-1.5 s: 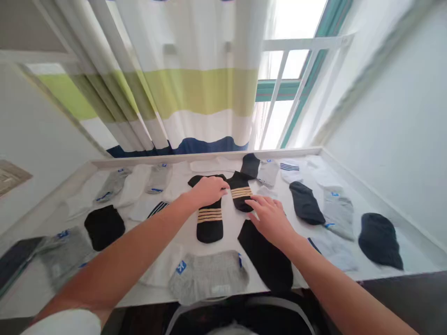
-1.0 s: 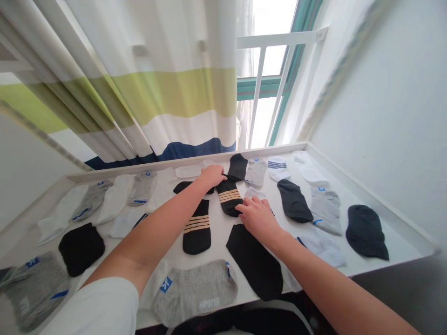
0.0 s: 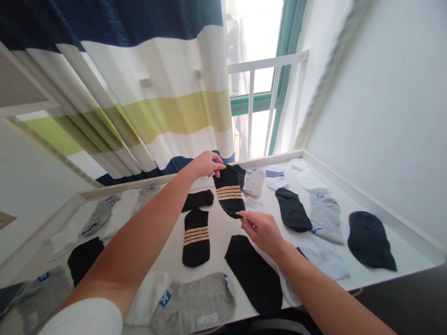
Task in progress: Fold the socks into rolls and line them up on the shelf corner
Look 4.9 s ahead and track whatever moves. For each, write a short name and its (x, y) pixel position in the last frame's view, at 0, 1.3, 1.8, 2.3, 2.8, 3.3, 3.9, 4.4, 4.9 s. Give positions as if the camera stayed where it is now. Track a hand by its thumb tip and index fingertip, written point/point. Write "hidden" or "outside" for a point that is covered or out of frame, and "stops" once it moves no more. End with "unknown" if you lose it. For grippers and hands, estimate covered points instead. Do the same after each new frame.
black sock with tan stripes: (229, 192) (219, 184) (169, 230) (172, 267) (188, 242) (195, 238) (198, 236) (200, 235) (199, 239)
left hand: (225, 168)/(223, 168) (204, 160)/(210, 150) (174, 205)/(187, 187) (167, 233)/(168, 230) (189, 211)/(191, 211) (195, 209)/(195, 210) (195, 209)/(195, 210) (194, 209)/(195, 210) (194, 212)/(194, 213)
right hand: (242, 220)/(235, 217) (242, 216)/(245, 216) (193, 205)/(195, 183) (174, 240)/(187, 237) (197, 221)/(200, 227) (206, 214)/(209, 219) (208, 212)/(211, 217) (207, 212)/(210, 211) (206, 215)/(209, 216)

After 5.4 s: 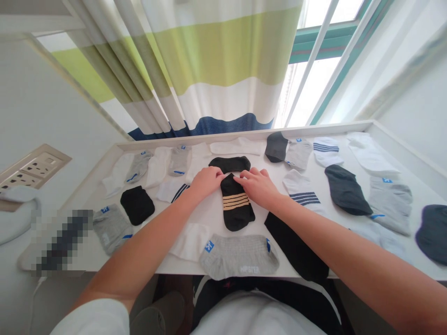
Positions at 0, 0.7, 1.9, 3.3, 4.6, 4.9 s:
left hand: (223, 176)/(222, 180) (219, 184)/(217, 186) (237, 205)/(238, 212) (230, 220)/(233, 213) (234, 226)/(239, 221) (233, 229)/(238, 223)

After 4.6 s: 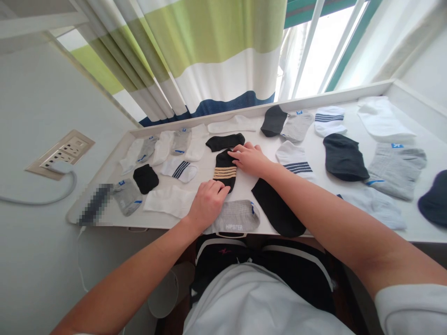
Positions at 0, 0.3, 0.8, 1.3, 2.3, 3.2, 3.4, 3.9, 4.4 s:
left hand: (223, 192)/(229, 189) (222, 195)/(227, 191) (230, 216)/(232, 193) (218, 152)/(224, 153) (226, 146)/(228, 150) (223, 189)/(222, 191) (223, 190)/(223, 191) (223, 190)/(222, 191) (224, 195)/(223, 192)
right hand: (234, 161)/(228, 155) (234, 162)/(227, 155) (235, 161)/(228, 154) (237, 158)/(228, 148) (240, 153)/(238, 155) (230, 143)/(231, 150) (225, 164)/(228, 173) (233, 194)/(233, 194) (235, 191)/(233, 192)

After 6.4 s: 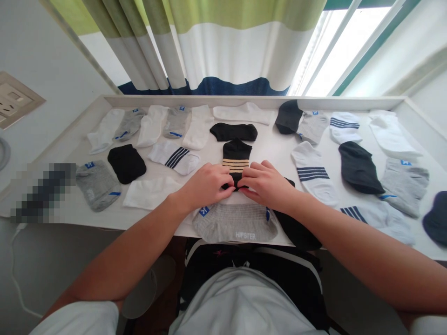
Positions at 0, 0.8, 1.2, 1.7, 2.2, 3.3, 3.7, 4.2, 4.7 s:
left hand: (232, 187)/(230, 189) (236, 185)/(233, 187) (236, 189)/(234, 183) (236, 182)/(234, 183) (234, 185)/(234, 181) (235, 181)/(234, 180) (236, 183)/(234, 177) stops
right hand: (240, 188)/(240, 190) (243, 188)/(242, 188) (240, 184)/(242, 187) (242, 186)/(241, 184) (241, 181)/(241, 185) (243, 183)/(240, 177) stops

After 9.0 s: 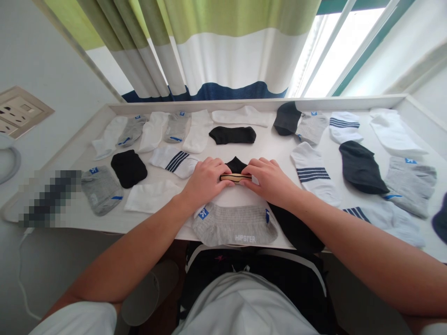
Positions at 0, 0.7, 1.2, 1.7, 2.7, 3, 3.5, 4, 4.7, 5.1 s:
left hand: (232, 182)/(229, 178) (233, 183)/(229, 174) (230, 181)/(229, 175) (232, 182)/(229, 171) (234, 181)/(229, 174) (233, 181)/(232, 175) (232, 178)/(232, 178) (239, 183)/(236, 173) (243, 173)/(239, 164) (241, 171)/(232, 160)
right hand: (241, 181)/(244, 181) (241, 180)/(243, 179) (241, 182)/(242, 176) (242, 180)/(242, 176) (242, 179)/(240, 175) (241, 178)/(240, 176) (240, 180)/(239, 175) (240, 181)/(239, 178) (245, 172)/(246, 168) (246, 170)/(248, 164)

